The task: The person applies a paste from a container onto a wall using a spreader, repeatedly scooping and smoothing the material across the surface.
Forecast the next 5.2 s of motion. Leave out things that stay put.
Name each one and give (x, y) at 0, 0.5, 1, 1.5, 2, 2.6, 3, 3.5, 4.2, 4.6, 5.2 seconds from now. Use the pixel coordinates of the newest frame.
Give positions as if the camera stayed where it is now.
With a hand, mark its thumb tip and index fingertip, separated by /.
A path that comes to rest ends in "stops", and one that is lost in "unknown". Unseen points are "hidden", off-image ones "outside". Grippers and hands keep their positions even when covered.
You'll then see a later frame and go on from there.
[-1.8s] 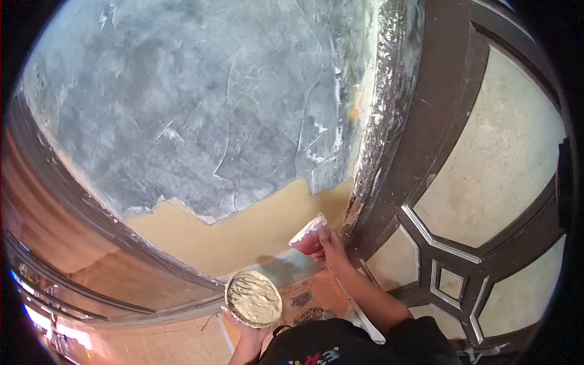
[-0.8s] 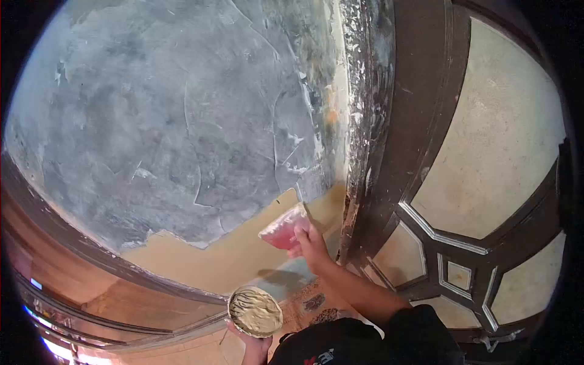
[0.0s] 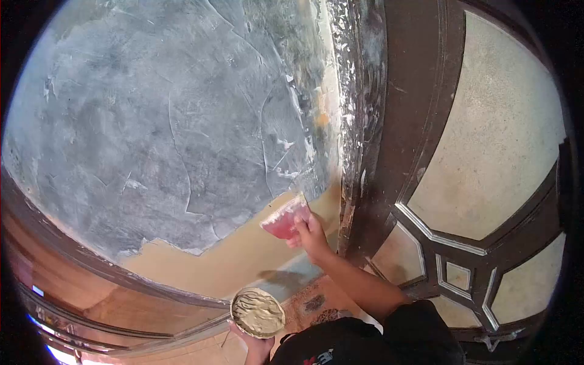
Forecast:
round container of beige paste: (257, 313) (261, 310) (262, 311) (262, 313) (262, 318) (262, 322) (265, 323) (267, 315) (290, 302) (289, 305) (274, 309)
red plastic spreader: (287, 217) (285, 215) (273, 229) (285, 229) (286, 227) (293, 245) (295, 234) (310, 258) (302, 256) (294, 258) (283, 277)
right hand: (298, 220)/(298, 218) (298, 219)/(295, 214) (287, 232)/(285, 229) (296, 232)/(295, 228) (297, 232)/(297, 227) (301, 244)/(301, 240) (306, 236)/(306, 231) (320, 261)/(319, 253) (319, 272)/(311, 268) (310, 281)/(302, 276) (295, 275)/(294, 266)

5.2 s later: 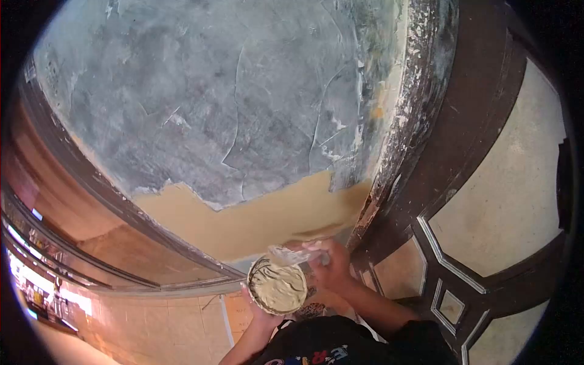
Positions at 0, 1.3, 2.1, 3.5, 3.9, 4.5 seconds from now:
round container of beige paste: (276, 285) (256, 288) (262, 289) (266, 289) (268, 289) (273, 290)
red plastic spreader: (297, 255) (320, 221) (317, 225) (317, 233) (324, 208) (342, 228)
left hand: (240, 283)/(272, 266) (222, 286)/(249, 271) (241, 293)/(249, 274) (263, 298)/(259, 276) (246, 292)/(262, 277) (240, 290)/(266, 275)
right hand: (309, 256)/(311, 246) (327, 223)/(326, 219) (326, 224)/(324, 225) (323, 236)/(325, 232) (333, 216)/(333, 211) (350, 227)/(347, 226)

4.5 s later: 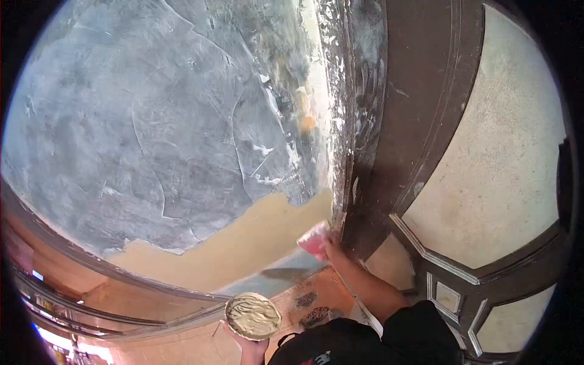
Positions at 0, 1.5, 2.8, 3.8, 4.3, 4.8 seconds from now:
round container of beige paste: (253, 317) (239, 307) hidden (223, 323) (238, 314) (245, 310)
red plastic spreader: (315, 238) (258, 273) (207, 299) (277, 228) (286, 229) (300, 235)
left hand: (220, 322)/(243, 304) (208, 328)/(228, 291) unknown
right hand: (323, 236)/(321, 234) (272, 279)/(265, 272) (221, 311)/(212, 306) (290, 222)/(286, 224) (296, 226)/(293, 225) (311, 233)/(307, 235)

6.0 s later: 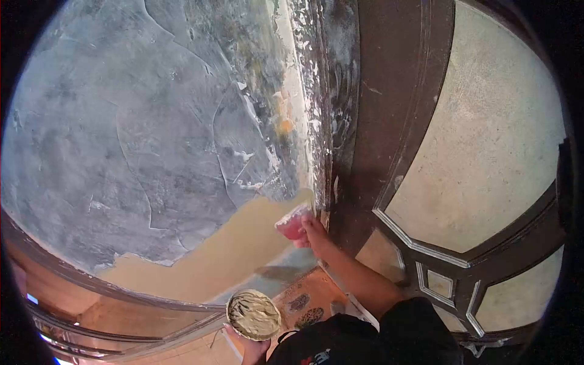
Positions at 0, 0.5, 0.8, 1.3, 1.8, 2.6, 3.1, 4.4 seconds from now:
round container of beige paste: (254, 315) (255, 314) (256, 315) (256, 317) (250, 320) (228, 337) (211, 343) (208, 339)
red plastic spreader: (294, 223) (295, 234) (293, 212) (305, 248) (304, 251) (276, 280) (189, 277) (244, 277)
left hand: (225, 326)/(246, 306) (225, 325)/(245, 302) (224, 324)/(247, 303) (224, 328)/(247, 306) (220, 333)/(240, 312) (202, 348)/(219, 328) (187, 351)/(203, 334) (188, 348)/(196, 332)
right hand: (304, 217)/(300, 220) (303, 233)/(301, 236) (303, 208)/(301, 208) (312, 248)/(312, 251) (306, 253)/(307, 249) (281, 280)/(282, 277) (199, 281)/(197, 278) (248, 278)/(250, 277)

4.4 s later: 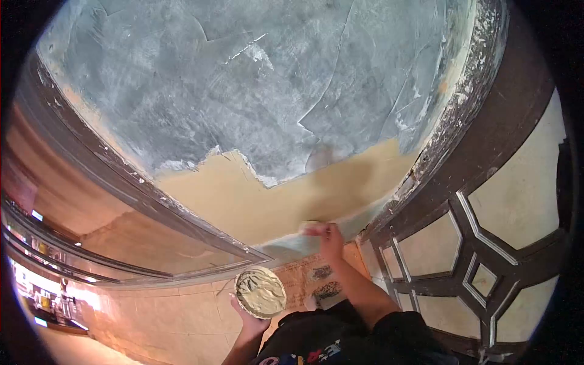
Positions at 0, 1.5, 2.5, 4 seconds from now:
round container of beige paste: (260, 292) (269, 284) (324, 270) hidden
red plastic spreader: (315, 228) (344, 193) (382, 215) (382, 194)
left hand: (230, 300)/(248, 281) (240, 283)/(264, 270) (295, 275)/(318, 255) unknown
right hand: (320, 230)/(320, 229) (352, 194)/(360, 191) (387, 212)/(382, 213) (385, 227)/(387, 217)

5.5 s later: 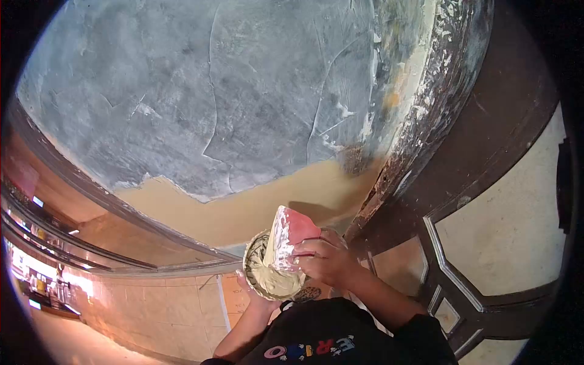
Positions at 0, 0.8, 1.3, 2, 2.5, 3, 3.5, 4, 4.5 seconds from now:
round container of beige paste: (273, 268) (272, 267) (271, 271) (272, 273) (272, 276) (272, 278) (269, 280) (276, 280) (280, 282)
red plastic spreader: (293, 237) (315, 236) (336, 197) (343, 210) (344, 203) (354, 193) (351, 188) stops
left hand: (232, 271)/(270, 246) (235, 269)/(266, 250) (234, 273)/(263, 255) (237, 275)/(265, 257) (238, 280)/(265, 259) (236, 279)/(265, 261) (234, 282)/(260, 264) (240, 282)/(269, 263) (243, 284)/(273, 266)
right hand: (305, 267)/(299, 263) (325, 231)/(325, 225) (350, 198)/(347, 199) (352, 210)/(349, 211) (354, 206)/(350, 207) (360, 200)/(359, 197) (356, 194)/(354, 191) (359, 196)/(359, 192) (360, 196)/(360, 192)

